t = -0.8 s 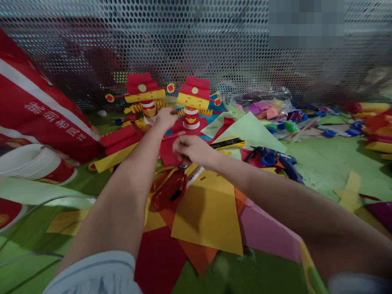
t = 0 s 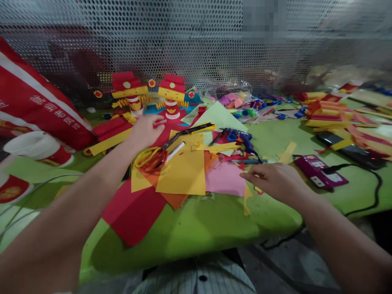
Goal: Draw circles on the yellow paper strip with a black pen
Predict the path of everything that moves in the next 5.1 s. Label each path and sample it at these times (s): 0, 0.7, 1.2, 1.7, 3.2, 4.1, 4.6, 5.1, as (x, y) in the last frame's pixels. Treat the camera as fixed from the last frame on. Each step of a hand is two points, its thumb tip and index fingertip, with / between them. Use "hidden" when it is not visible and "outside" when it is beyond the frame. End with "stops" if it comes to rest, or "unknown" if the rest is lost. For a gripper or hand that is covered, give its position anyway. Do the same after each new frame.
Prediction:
yellow paper strip with round holes: (219, 148) (206, 149) (194, 144) (197, 161) (175, 177) (178, 174) (179, 171) (179, 170)
black pen: (197, 128) (197, 128) (197, 128) (197, 128) (195, 130) (193, 163) stops
left hand: (163, 127)/(164, 120) (190, 188)/(193, 181) (182, 172)/(183, 163) (192, 177)/(184, 180) (168, 178)/(174, 176) (188, 178)/(183, 185) (186, 178)/(182, 184) (183, 177)/(179, 180)
right hand: (241, 173)/(246, 180) (210, 152)/(207, 152) (203, 142)/(197, 140) (205, 153)/(211, 151) (203, 136)/(199, 135) (191, 165)/(193, 170) (188, 164)/(196, 173) (189, 163)/(197, 172)

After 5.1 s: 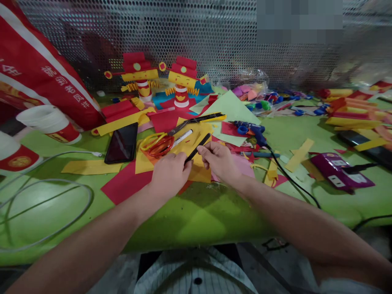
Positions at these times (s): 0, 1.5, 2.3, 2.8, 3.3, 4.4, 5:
yellow paper strip with round holes: (183, 155) (183, 156) (184, 156) (182, 156) (179, 175) (181, 155) (181, 157)
black pen: (197, 149) (196, 148) (195, 148) (194, 153) (191, 147) (205, 153) (200, 150)
left hand: (187, 162)/(183, 166) (191, 163)/(184, 169) (190, 161)/(186, 168) (197, 159)/(193, 169) (192, 155)/(191, 167) (193, 182)/(193, 172) (207, 197)/(200, 168)
right hand: (195, 148)/(203, 157) (194, 148)/(201, 153) (195, 145)/(200, 152) (197, 147)/(201, 153) (207, 139)/(208, 143) (200, 157)/(188, 152) (204, 162)/(194, 161)

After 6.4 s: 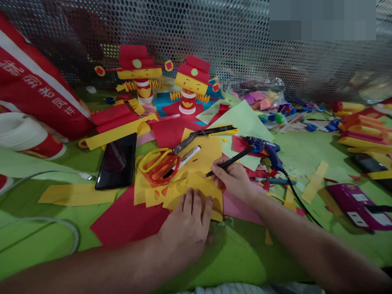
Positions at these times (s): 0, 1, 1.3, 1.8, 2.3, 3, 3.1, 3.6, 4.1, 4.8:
black pen: (230, 161) (226, 170) (225, 171) (224, 171) (225, 170) (227, 167) (226, 167) (227, 167) (226, 169) (225, 170)
right hand: (208, 167)/(212, 171) (207, 179)/(209, 181) (207, 179)/(209, 182) (206, 179)/(208, 182) (206, 179)/(209, 181) (207, 173)/(210, 176) (207, 174)/(210, 177) (207, 176)/(209, 176) (208, 176)/(210, 177) (206, 179)/(209, 182)

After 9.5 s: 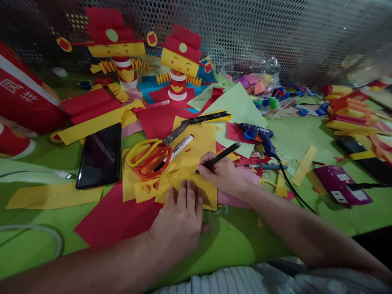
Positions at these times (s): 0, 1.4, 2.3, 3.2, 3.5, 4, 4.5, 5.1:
black pen: (218, 158) (221, 156) (221, 156) (222, 156) (222, 156) (223, 156) (224, 155) (226, 154)

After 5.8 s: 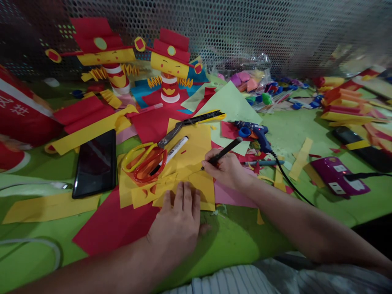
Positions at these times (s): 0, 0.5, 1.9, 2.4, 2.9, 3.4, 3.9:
yellow paper strip with round holes: (168, 184) (169, 183) (153, 190) (150, 184) (148, 190) stops
black pen: (222, 153) (222, 153) (216, 177) (212, 187) (224, 158) (225, 165) (213, 151)
left hand: (206, 218)/(196, 192) (206, 220)/(196, 192) (187, 218)/(177, 191) (217, 227)/(199, 190) (214, 225)/(204, 193) stops
right hand: (204, 164)/(206, 166) (204, 163)/(207, 165) (204, 171)/(195, 172) (202, 183)/(190, 178) (200, 167)/(198, 170) (201, 168)/(198, 166) (196, 166)/(198, 168)

